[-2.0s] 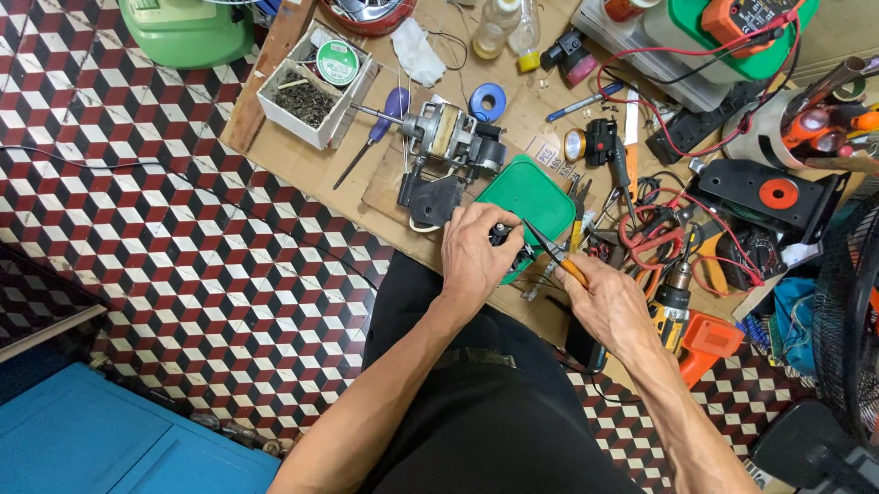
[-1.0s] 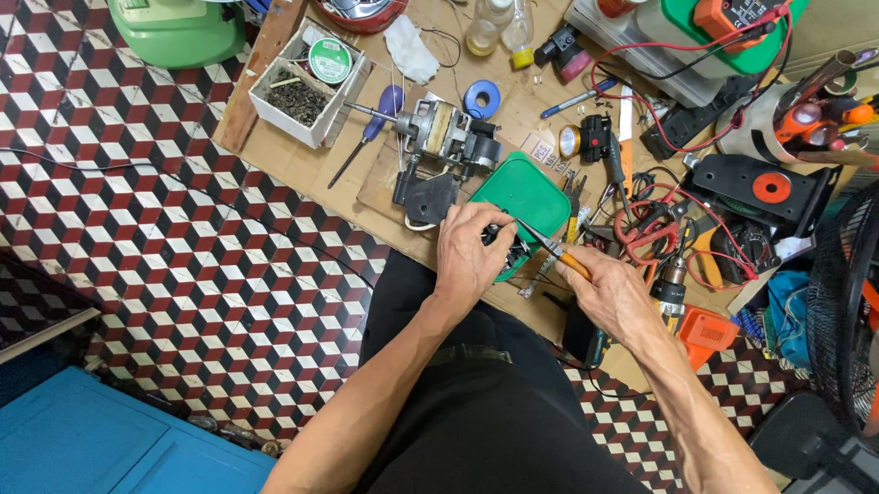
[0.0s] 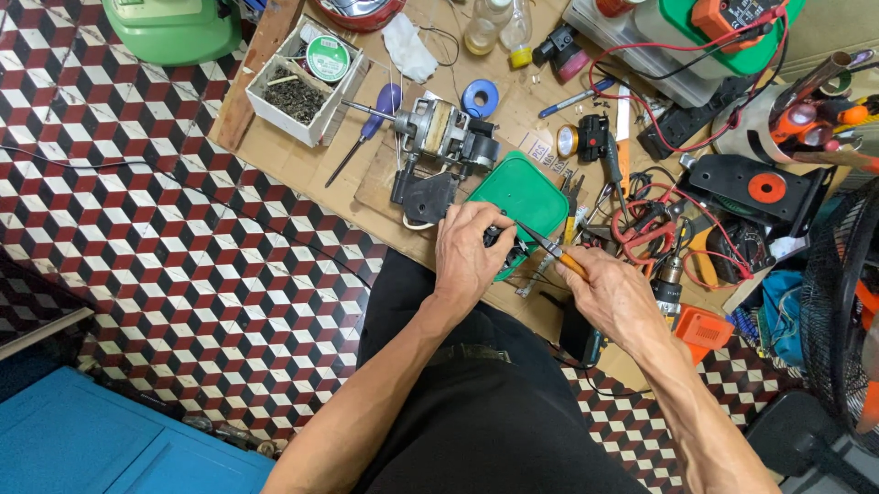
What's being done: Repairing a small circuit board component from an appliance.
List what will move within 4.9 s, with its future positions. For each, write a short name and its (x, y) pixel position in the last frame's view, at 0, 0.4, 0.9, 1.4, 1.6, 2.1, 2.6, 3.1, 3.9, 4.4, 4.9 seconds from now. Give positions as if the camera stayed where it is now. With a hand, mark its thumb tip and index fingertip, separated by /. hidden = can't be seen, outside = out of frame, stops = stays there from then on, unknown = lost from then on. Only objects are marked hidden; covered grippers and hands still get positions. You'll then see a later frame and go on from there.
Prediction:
orange-handled needle-nose pliers: (559, 254) (551, 256) (551, 258) (553, 252) (552, 253) (541, 241) (536, 241) (541, 243) (514, 219) (529, 219) (533, 221)
small black circuit component with wires: (505, 246) (502, 245) (505, 248) (502, 245) (493, 243) (491, 244) (493, 250) (494, 250) (483, 245) (485, 239) (489, 239)
left hand: (512, 234)/(507, 226) (507, 238)/(503, 232) (506, 238)/(503, 234) (509, 239)/(503, 224) (495, 241)/(474, 206) (492, 244)/(483, 212) (487, 230)/(485, 226) (490, 223)/(488, 219) (488, 230)/(483, 221) (490, 249)/(488, 214) (500, 247)/(494, 216)
right hand: (560, 267)/(561, 256) (560, 273)/(563, 261) (556, 273)/(566, 268) (558, 266)/(566, 257) (558, 266)/(565, 254) (559, 261)/(555, 242) (563, 258)/(559, 244) (560, 260)/(565, 245) (498, 229)/(496, 233) (510, 232)/(505, 229) (513, 231)/(511, 227)

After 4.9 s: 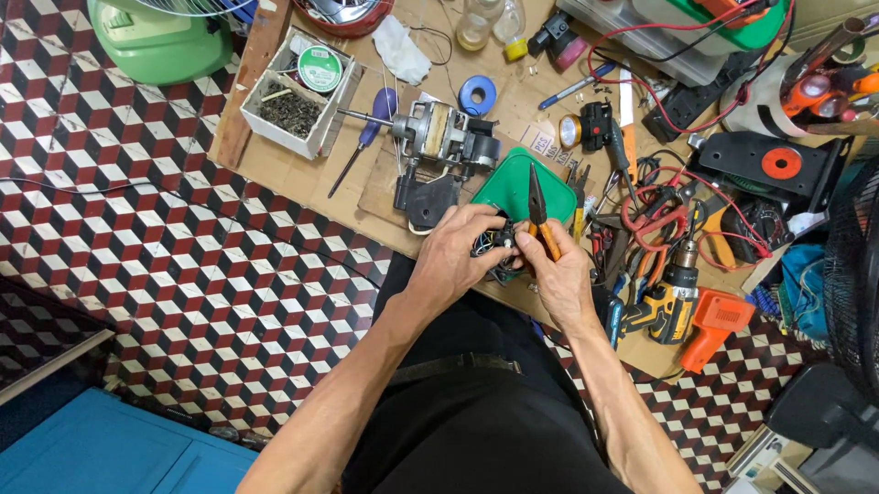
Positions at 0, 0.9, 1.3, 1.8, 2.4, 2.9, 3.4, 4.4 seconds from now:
orange-handled needle-nose pliers: (541, 224) (538, 226) (537, 227) (572, 236) (532, 299) (537, 294) (538, 292) (540, 287)
left hand: (509, 253)/(501, 222) (503, 240)/(507, 218) (502, 236)/(502, 225) (497, 234)/(499, 222) (504, 237)/(505, 223) (505, 242)/(506, 230) stops
right hand: (521, 235)/(518, 231) (520, 238)/(519, 235) (519, 239)/(515, 235) (560, 242)/(545, 243) (530, 315)/(514, 323) (536, 307)/(526, 329) (535, 305)/(530, 332) (538, 292)/(535, 320)

